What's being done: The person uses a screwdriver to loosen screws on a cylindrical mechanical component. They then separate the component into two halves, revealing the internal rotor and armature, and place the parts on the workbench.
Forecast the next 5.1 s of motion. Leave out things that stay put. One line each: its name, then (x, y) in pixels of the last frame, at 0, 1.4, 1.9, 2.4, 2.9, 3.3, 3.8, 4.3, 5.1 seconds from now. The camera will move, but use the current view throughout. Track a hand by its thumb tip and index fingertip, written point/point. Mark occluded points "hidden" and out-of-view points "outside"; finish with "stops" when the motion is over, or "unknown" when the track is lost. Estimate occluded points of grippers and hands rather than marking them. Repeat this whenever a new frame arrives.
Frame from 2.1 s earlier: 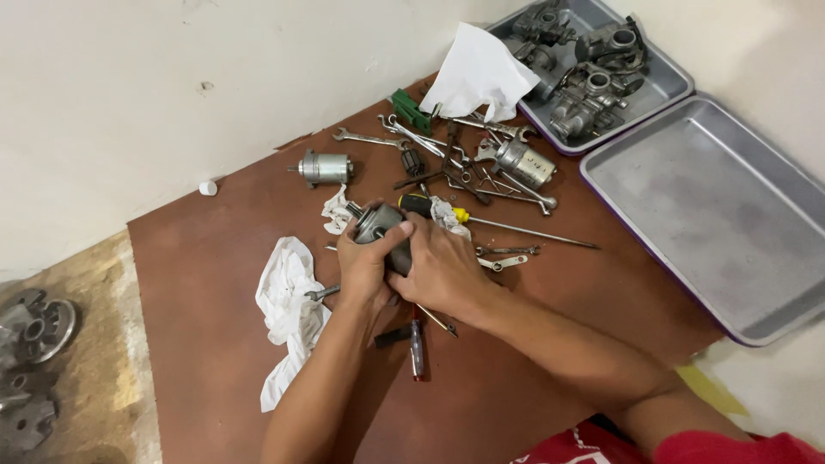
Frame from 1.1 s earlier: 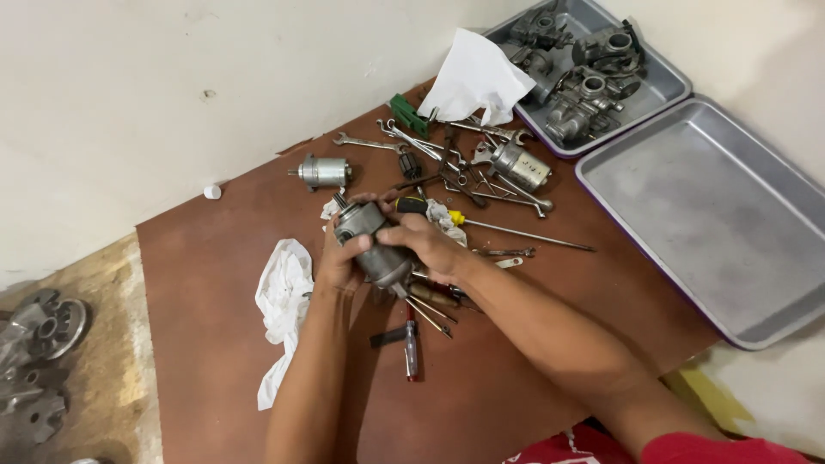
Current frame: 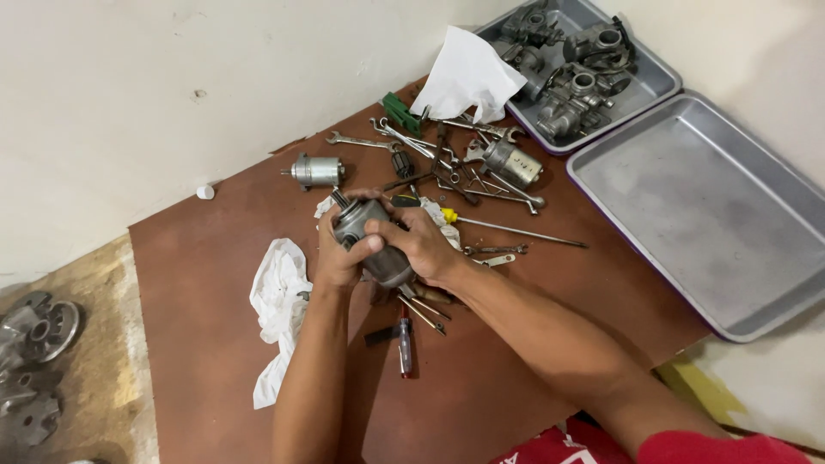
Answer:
dark cylindrical motor housing: (388, 264) (375, 260) (362, 264) (364, 256) (361, 281) (377, 287) (391, 300) (324, 301) (334, 295)
silver motor end cap: (361, 223) (353, 220) (342, 224) (346, 225) (372, 256) (404, 260) (418, 291) (441, 296) (434, 287)
left hand: (382, 243)/(375, 195) (336, 248)/(359, 164) (320, 262)/(347, 156) (334, 265)/(346, 163) (389, 327)/(353, 192) (392, 326)/(378, 248) (385, 281)/(390, 271) (330, 314)/(317, 272) (355, 306)/(330, 263)
right hand: (364, 226)/(367, 237) (367, 227)/(352, 221) (362, 254)/(348, 220) (356, 269)/(364, 199) (366, 302)/(371, 231) (384, 312)/(396, 240) (408, 341)/(396, 280) (425, 332)/(409, 268) (411, 305)/(421, 252)

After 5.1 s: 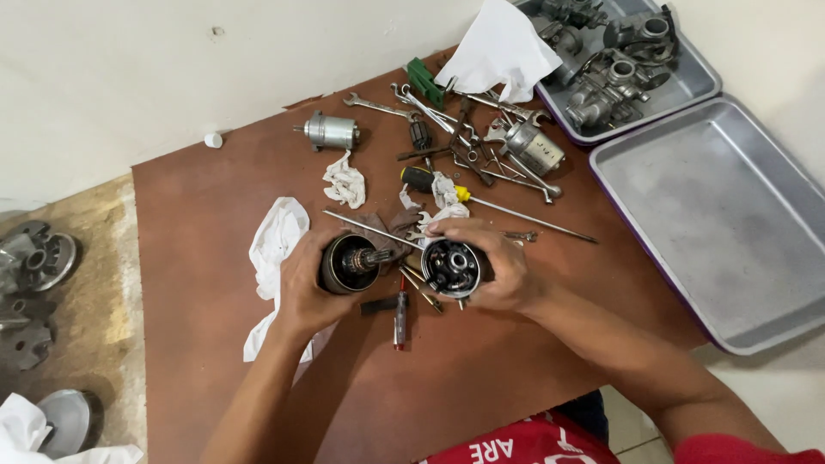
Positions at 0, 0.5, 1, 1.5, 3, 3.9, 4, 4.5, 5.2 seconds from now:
silver motor end cap: (452, 268) (460, 276) (450, 270) (443, 259) (460, 246) (454, 232) (454, 231) (459, 228) (473, 222)
motor armature with shaft: (362, 259) (363, 255) (358, 254) (352, 255) (349, 249) stops
right hand: (426, 284)/(444, 231) (439, 307)/(463, 244) (436, 295)/(455, 244) (427, 275)/(440, 231) (433, 269)/(464, 208) (435, 250)/(453, 201) (438, 251)/(452, 201) (448, 248)/(455, 199) (465, 236)/(477, 197)

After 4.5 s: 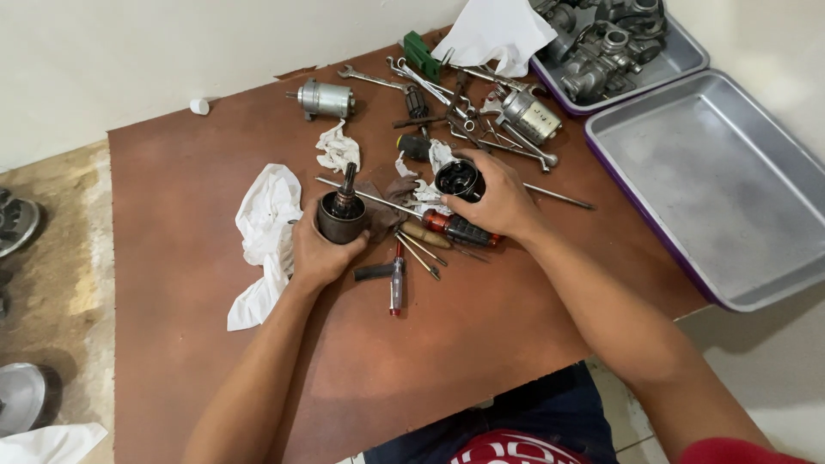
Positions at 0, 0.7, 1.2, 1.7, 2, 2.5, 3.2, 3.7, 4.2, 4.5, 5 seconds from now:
dark cylindrical motor housing: (340, 220) (340, 218) (372, 246) (375, 246) (378, 250) (376, 250) (374, 249) (300, 212) (262, 212) (264, 209) (256, 198)
motor armature with shaft: (343, 202) (343, 200) (393, 241) (389, 245) (397, 248) (394, 249) (391, 248) (436, 235) (463, 246) (437, 249) (403, 255)
left hand: (373, 232)/(343, 201) (370, 233)/(340, 199) (382, 261)/(379, 213) (381, 251)/(380, 216) (378, 247)/(381, 218) (366, 237)/(380, 217) (363, 239)/(375, 214) (310, 221)/(305, 204) (276, 226)/(244, 191) (280, 227)/(239, 189) (284, 214)/(230, 191)
right hand: (447, 205)/(455, 153) (463, 194)/(476, 157) (462, 198)/(475, 156) (396, 242)/(430, 254) (390, 267)/(431, 269) (388, 259)/(413, 262) (413, 267)/(428, 248) (473, 259)/(489, 232) (485, 281)/(509, 252) (461, 276)/(478, 259) (427, 278)/(442, 254)

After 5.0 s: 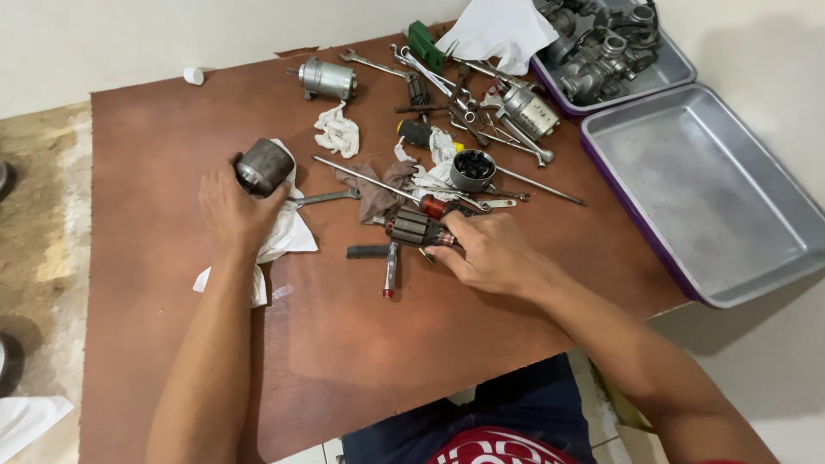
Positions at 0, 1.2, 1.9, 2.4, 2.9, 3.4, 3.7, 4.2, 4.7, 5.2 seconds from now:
motor armature with shaft: (411, 228) (376, 212) (354, 200) (308, 179) (285, 172) (312, 185) (319, 187) (348, 224) (323, 252) (333, 258)
black sandpaper strip: (366, 251) (366, 251) (366, 251) (366, 251) (366, 251) (366, 239) (390, 196) (411, 178) (385, 225) (378, 252)
left hand: (289, 187)/(239, 158) (395, 254)/(381, 187) (382, 214)/(357, 180) (325, 174)/(314, 174) (278, 160)/(295, 180) (299, 168)/(320, 190) (310, 175)/(325, 197) (364, 230)/(360, 217) (346, 261)/(321, 233) (345, 273)/(326, 240)
right hand: (432, 251)/(448, 231) (400, 227)/(403, 197) (433, 190)/(423, 162) (427, 205)/(427, 195) (402, 224)/(403, 218) (360, 244)/(367, 233) (378, 206)/(378, 188) (403, 186)/(394, 168) (379, 222)/(369, 212) (368, 245)/(361, 231)

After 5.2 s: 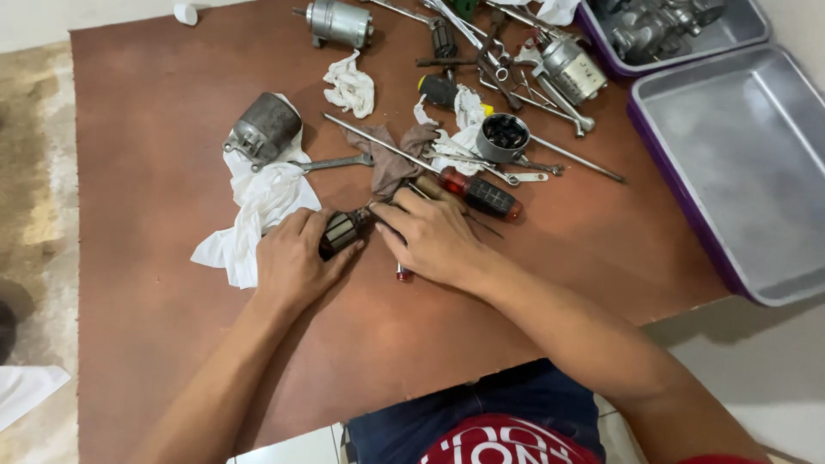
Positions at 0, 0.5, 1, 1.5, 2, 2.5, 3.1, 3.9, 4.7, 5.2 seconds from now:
motor armature with shaft: (338, 232) (343, 236) (341, 236) (342, 234) (343, 237) (343, 234) (342, 236) (350, 239) stops
black sandpaper strip: (388, 227) (382, 216) (378, 207) hidden hidden hidden hidden (388, 199) (384, 204) (388, 211)
left hand: (352, 249)/(330, 212) (355, 254)/(333, 214) (357, 251)/(333, 216) (358, 250)/(334, 214) (356, 252)/(333, 216) (359, 249)/(333, 215) (361, 252)/(335, 216) (358, 257)/(343, 212) stops
right hand: (377, 222)/(370, 205) (377, 233)/(366, 208) (391, 241)/(363, 204) (391, 234)/(365, 194) (402, 222)/(368, 190) (402, 229)/(364, 197) (394, 225)/(365, 194) (403, 229)/(372, 193) (403, 240)/(369, 204) (400, 235)/(370, 206)

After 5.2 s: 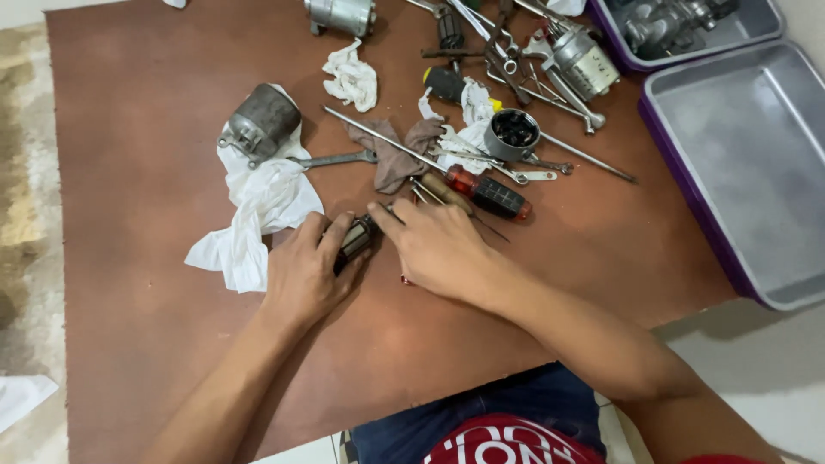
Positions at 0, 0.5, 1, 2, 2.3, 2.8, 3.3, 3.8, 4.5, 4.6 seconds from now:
motor armature with shaft: (355, 240) (354, 238) (355, 242) (354, 242) (354, 243) (364, 253) (363, 254) (362, 251) (369, 254) (369, 254)
black sandpaper strip: (393, 214) hidden hidden (400, 212) (406, 211) (410, 210) (416, 210) (396, 211) stops
left hand: (358, 263)/(350, 213) (358, 262)/(350, 214) (360, 263)/(350, 215) (359, 262)/(353, 213) (362, 260)/(352, 211) (374, 271)/(361, 224) (381, 275)/(349, 238) (383, 271)/(341, 246) (384, 277)/(346, 250) (384, 272)/(347, 249)
right hand: (405, 240)/(373, 208) (404, 235)/(374, 208) (415, 228)/(382, 199) (401, 212)/(381, 203) (404, 214)/(388, 193) (397, 208)/(396, 204) (398, 209)/(394, 202) (378, 216)/(387, 212) (371, 216)/(382, 214) (370, 215)/(380, 214)

